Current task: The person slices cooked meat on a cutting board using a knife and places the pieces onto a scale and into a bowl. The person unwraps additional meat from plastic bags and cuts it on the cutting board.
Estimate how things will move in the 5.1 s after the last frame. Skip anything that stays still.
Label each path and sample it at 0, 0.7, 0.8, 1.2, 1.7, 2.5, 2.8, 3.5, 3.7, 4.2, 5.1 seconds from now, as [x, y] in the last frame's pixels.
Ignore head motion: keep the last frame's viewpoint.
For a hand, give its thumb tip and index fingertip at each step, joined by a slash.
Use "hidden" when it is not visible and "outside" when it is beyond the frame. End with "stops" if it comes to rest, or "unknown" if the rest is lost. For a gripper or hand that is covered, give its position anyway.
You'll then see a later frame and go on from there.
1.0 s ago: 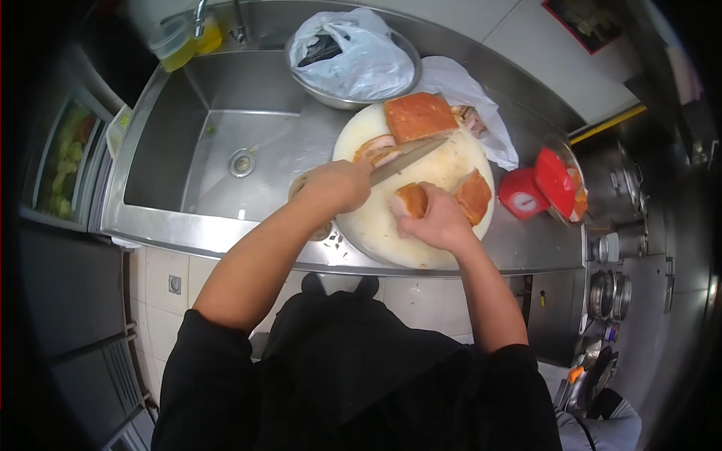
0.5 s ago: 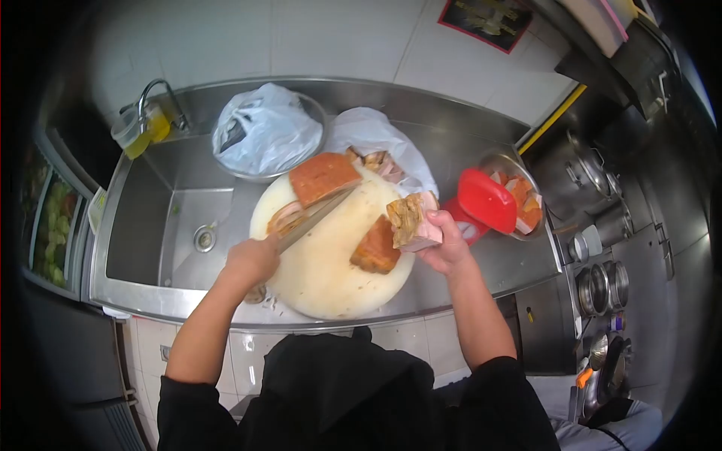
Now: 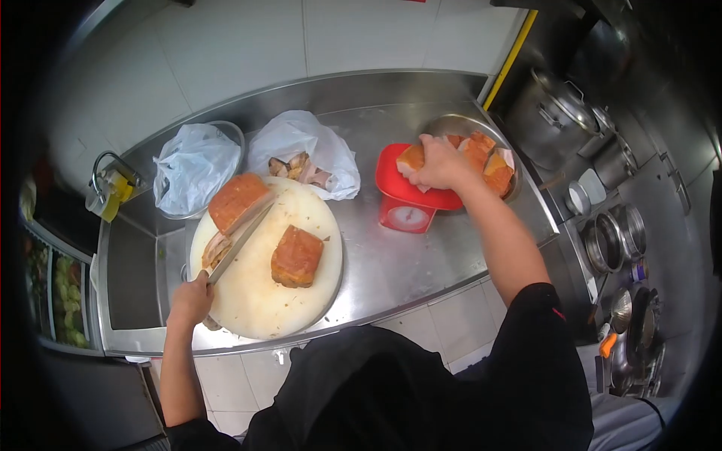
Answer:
large knife with yellow handle: [230, 253] [228, 255] [230, 253] [213, 268] [217, 328] [239, 262] [241, 257] [209, 270] [187, 316] [207, 340] [235, 241]
small chunk of roast pork belly: [413, 162] [414, 169] [416, 170] [239, 276] [243, 292] [475, 162] [512, 127] hidden hidden hidden hidden
bunch of thin pork trimmings: [214, 249] [214, 249] [214, 249] [214, 249] [214, 249] [214, 249] [214, 249] [214, 249] [214, 249] [230, 286] [292, 160]
left hand: [209, 286]/[203, 282] [209, 284]/[203, 282] [209, 285]/[203, 281] [203, 308]/[202, 305] [213, 366]/[213, 361] [223, 296]/[219, 298] [225, 297]/[219, 299] [207, 316]/[204, 321] [193, 351]/[198, 363] [206, 376]/[211, 382] [223, 275]/[229, 275]
right hand: [406, 173]/[428, 146] [408, 184]/[426, 146] [405, 178]/[423, 154] [239, 298]/[246, 251] [243, 312]/[244, 276] [475, 171]/[475, 152] [505, 130]/[521, 118] [343, 246]/[333, 216] [251, 302]/[225, 269] [229, 300]/[219, 278] [293, 175]/[298, 154]

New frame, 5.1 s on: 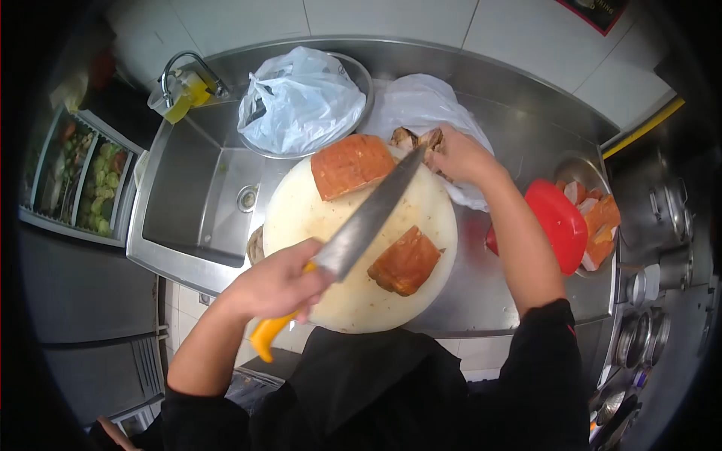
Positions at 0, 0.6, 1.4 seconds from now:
large knife with yellow handle: [354, 236] [311, 271] [302, 295]
square block of roast pork belly: [405, 260] [350, 280] [345, 277]
left hand: [329, 278]/[331, 272] [288, 311]/[283, 300] [268, 335]/[263, 328]
right hand: [432, 164]/[440, 139] [343, 316]/[365, 256] [342, 304]/[365, 269]

